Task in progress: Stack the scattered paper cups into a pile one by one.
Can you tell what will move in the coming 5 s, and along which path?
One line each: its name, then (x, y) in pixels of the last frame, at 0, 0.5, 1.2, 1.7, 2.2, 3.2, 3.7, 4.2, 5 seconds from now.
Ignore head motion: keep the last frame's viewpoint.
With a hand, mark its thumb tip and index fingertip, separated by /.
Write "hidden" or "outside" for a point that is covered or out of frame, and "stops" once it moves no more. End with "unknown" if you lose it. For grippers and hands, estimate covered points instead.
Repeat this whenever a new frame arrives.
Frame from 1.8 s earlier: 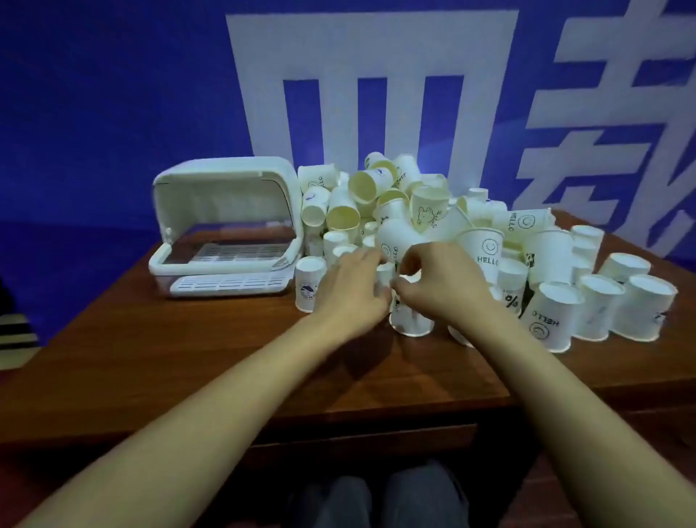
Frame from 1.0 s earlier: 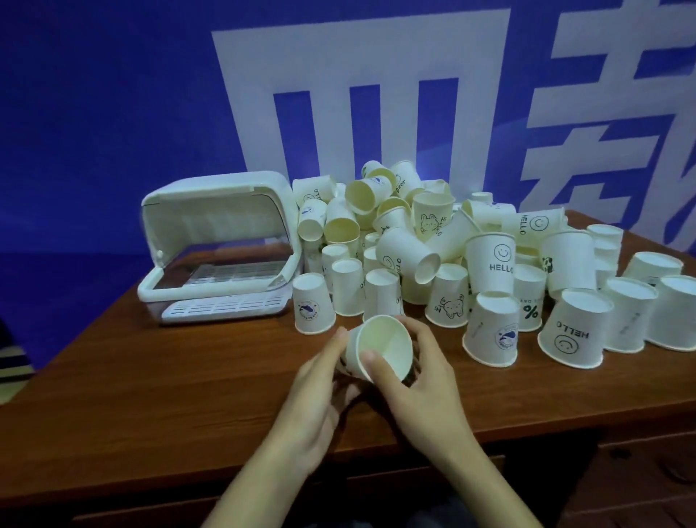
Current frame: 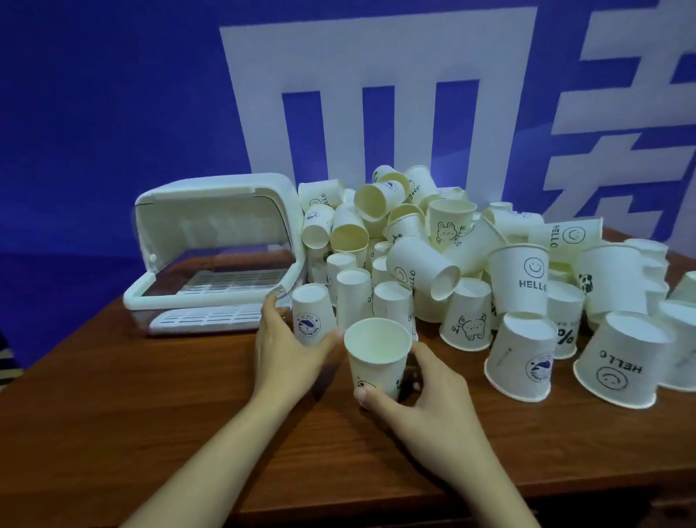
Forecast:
white paper cup with panda print: (377, 359) (380, 363) (377, 365) (377, 371) (377, 373) (401, 383) stops
white paper cup with blue logo: (313, 316) (325, 320) (336, 285) (375, 340) (374, 347) (399, 353) (399, 354) (400, 354) hidden
white paper cup with blue logo: (522, 356) (522, 356) (522, 356) (522, 356) (522, 356) (493, 359) (484, 377) (509, 358) (404, 341)
left hand: (343, 331)/(279, 286) (344, 333)/(313, 293) (327, 270)/(339, 250) (374, 350)/(357, 292) (392, 365)/(358, 309) (430, 416)/(390, 323) (426, 413)/(395, 332) (427, 411)/(381, 318) (416, 406)/(386, 326)
right hand: (357, 394)/(381, 350) (360, 393)/(381, 349) (361, 389)/(378, 360) (359, 392)/(379, 353) (361, 392)/(380, 345) (472, 372)/(543, 325) (478, 414)/(526, 389) (466, 382)/(502, 355) (386, 367)/(434, 289)

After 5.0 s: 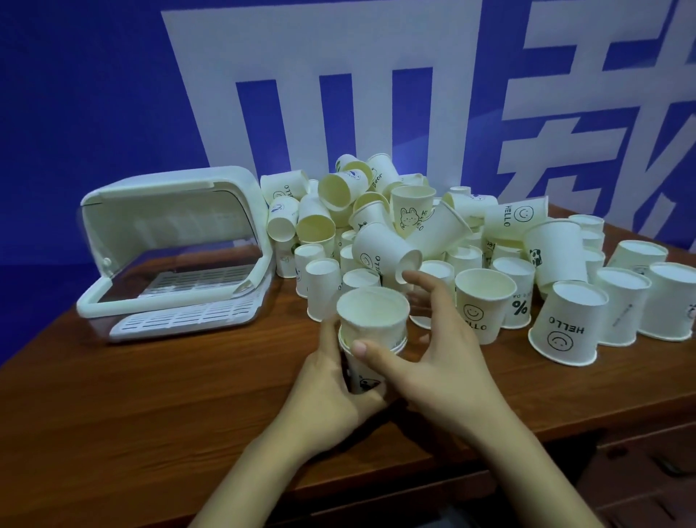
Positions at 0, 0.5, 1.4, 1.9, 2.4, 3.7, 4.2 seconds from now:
white paper cup with panda print: (370, 365) (369, 366) (376, 365) (376, 364) (372, 360) (355, 331) (354, 332)
white HELLO smiley paper cup: (483, 305) (483, 305) (446, 325) (421, 315) (374, 267) (344, 292) (338, 289)
white HELLO smiley paper cup: (386, 254) (386, 254) (386, 254) (386, 254) (386, 254) (377, 245) (380, 231)
left hand: (389, 385)/(357, 312) (393, 386)/(356, 308) (400, 388)/(367, 316) (399, 388)/(368, 317) (401, 378)/(372, 322) (375, 350)/(359, 304) (374, 350)/(359, 307)
right hand: (357, 349)/(399, 272) (361, 344)/(385, 301) (427, 336)/(464, 296) (406, 340)/(442, 299) (388, 278)/(413, 259) (360, 238)/(408, 218) (365, 247)/(389, 217)

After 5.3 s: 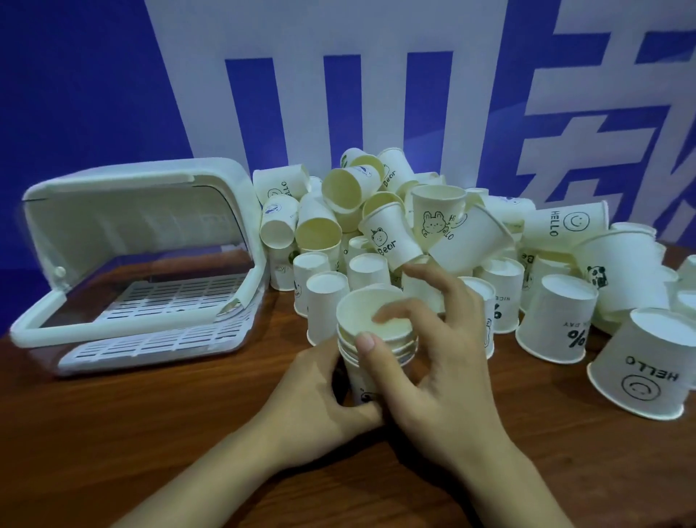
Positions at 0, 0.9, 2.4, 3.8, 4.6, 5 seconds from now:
white paper cup with panda print: (372, 378) (379, 370) (380, 374) (377, 376) (376, 373) (358, 372)
white paper cup: (471, 240) (474, 240) (380, 326) hidden hidden hidden
white paper cup with bunny print: (477, 314) (477, 314) (477, 314) (374, 283) (380, 318) (356, 319)
left hand: (378, 396)/(383, 346) (406, 400)/(391, 334) (402, 403)/(392, 346) (392, 399)/(386, 360) (397, 399)/(389, 352) (392, 399)/(364, 350)
right hand: (367, 334)/(376, 306) (468, 212)/(504, 215) (446, 335)/(485, 272) (356, 328)/(385, 276) (401, 327)/(401, 287) (399, 324)/(393, 291)

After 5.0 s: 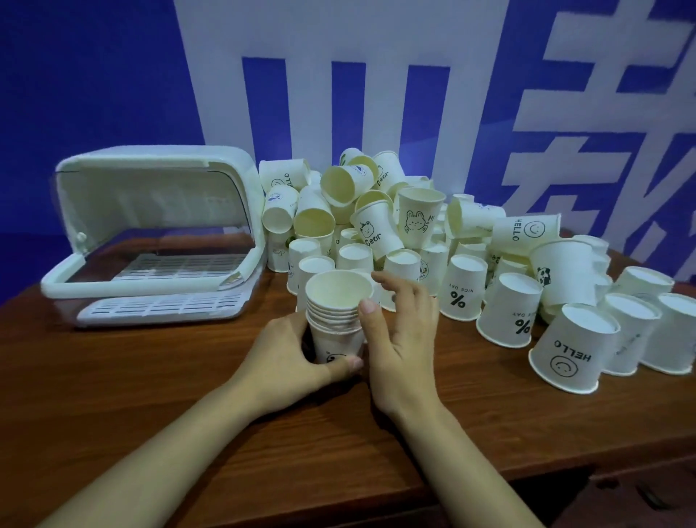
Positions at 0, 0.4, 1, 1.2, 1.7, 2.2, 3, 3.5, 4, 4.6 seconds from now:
white paper cup with panda print: (337, 337) (303, 322) (302, 318) (302, 317) (327, 332) (324, 330) (276, 306) (278, 306) (282, 309) (296, 312)
white paper cup with bunny print: (338, 293) (296, 271) (294, 269) (291, 268) (324, 285) hidden hidden hidden hidden hidden
white HELLO smiley paper cup: (361, 290) (361, 290) (368, 318) (369, 312) (355, 209) (333, 273) (274, 265) (276, 261) (279, 260) hidden
white HELLO smiley paper cup: (313, 275) (313, 275) (313, 275) (313, 275) (313, 275) (313, 275) (313, 275) (332, 293) (359, 328) (302, 214)
left hand: (362, 359)/(344, 322) (333, 333)/(305, 306) (331, 327)/(306, 306) (330, 327)/(305, 308) (347, 351)/(332, 318) (341, 354)/(330, 318) (302, 321)/(271, 314) (306, 320)/(272, 308) (312, 320)/(278, 306) (322, 330)/(301, 307)
right hand: (371, 296)/(371, 273) (377, 298)/(375, 266) (346, 330)/(393, 295) (348, 332)/(387, 312) (327, 228)/(363, 211) (316, 273)/(352, 244) (346, 312)/(328, 252) (341, 289)/(349, 262) (328, 321)/(367, 289) (277, 220)/(337, 175)

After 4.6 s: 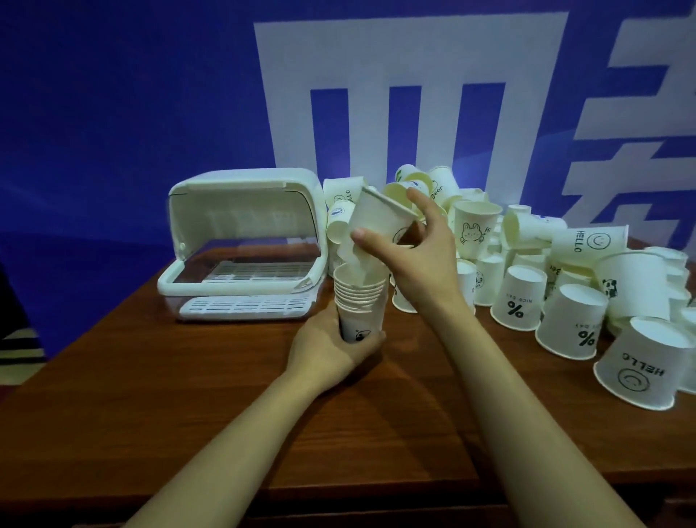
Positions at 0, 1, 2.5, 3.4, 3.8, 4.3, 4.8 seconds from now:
white HELLO smiley paper cup: (376, 229) (363, 275) hidden hidden hidden hidden hidden
white printed paper cup: (405, 296) (405, 296) (368, 241) (368, 272) (369, 267) (370, 266) hidden
white paper cup with bunny print: (474, 229) (474, 229) (474, 229) (474, 229) (472, 223) (460, 197) (378, 243)
right hand: (352, 234)/(401, 193) (395, 274)/(405, 262) (353, 263)/(379, 242) (398, 263)/(398, 252) (456, 215)/(519, 184) (442, 206)/(484, 167) (384, 247)/(391, 226)

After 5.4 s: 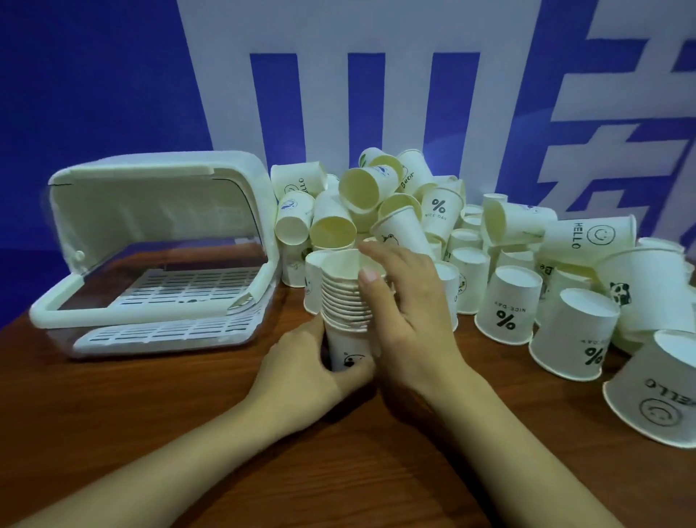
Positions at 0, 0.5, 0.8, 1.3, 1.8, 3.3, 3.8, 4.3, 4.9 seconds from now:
white paper cup with panda print: (350, 332) (342, 327) (342, 328) (344, 329) (327, 327) (465, 383) (454, 381) (444, 379) (307, 319)
white paper cup with bunny print: (351, 269) (336, 276) (338, 275) hidden hidden hidden hidden hidden hidden
white paper cup with deer print: (402, 233) (402, 233) (397, 234) (361, 217) (322, 265) (475, 314) hidden hidden hidden
white paper cup with panda print: (646, 291) (646, 291) (646, 291) hidden hidden (658, 285) (509, 268) (462, 289) (307, 264)
left hand: (379, 360)/(356, 323) (370, 359)/(344, 321) (364, 359)/(345, 321) (364, 359)/(343, 324) (359, 358)/(333, 322) (491, 439)/(484, 390) unknown
right hand: (371, 265)/(358, 239) (369, 261)/(362, 236) (372, 242)/(422, 193) (352, 210)/(369, 186) (344, 234)/(344, 210) (615, 269)/outside (447, 247)/(522, 173) (412, 379)/(450, 305) (371, 244)/(381, 229)

